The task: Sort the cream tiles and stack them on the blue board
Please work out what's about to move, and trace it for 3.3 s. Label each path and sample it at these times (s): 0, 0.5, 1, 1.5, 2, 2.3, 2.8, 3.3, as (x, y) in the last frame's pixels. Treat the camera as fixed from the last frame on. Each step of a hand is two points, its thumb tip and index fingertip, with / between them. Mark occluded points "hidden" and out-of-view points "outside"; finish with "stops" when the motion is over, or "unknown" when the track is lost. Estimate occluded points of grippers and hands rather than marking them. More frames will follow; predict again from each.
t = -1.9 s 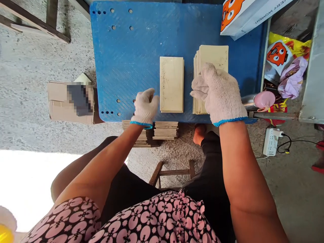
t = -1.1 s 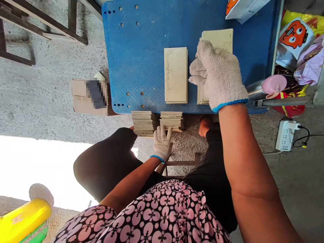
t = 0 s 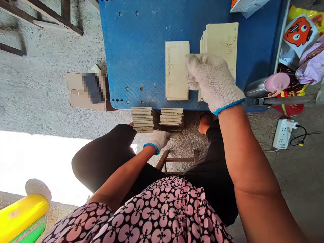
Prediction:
cream tile with heavy dark speckles: (171, 133) (155, 130) (153, 104) (157, 98) (169, 77) (175, 68) stops
left hand: (167, 139)/(168, 139) (138, 130)/(139, 125) (129, 97)/(137, 98) (149, 105)/(154, 107) unknown

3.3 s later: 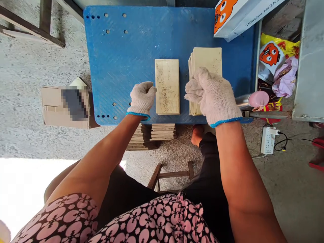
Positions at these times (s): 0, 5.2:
right hand: (196, 64)/(194, 79) (207, 52)/(197, 74)

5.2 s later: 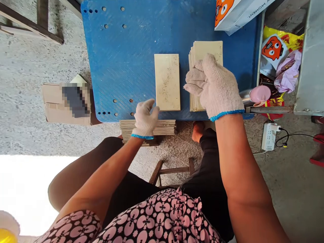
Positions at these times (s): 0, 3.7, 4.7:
cream tile with faint smudges: hidden (158, 83) (165, 80)
right hand: (206, 44)/(196, 68) (200, 50)/(191, 71) (192, 53)/(190, 77)

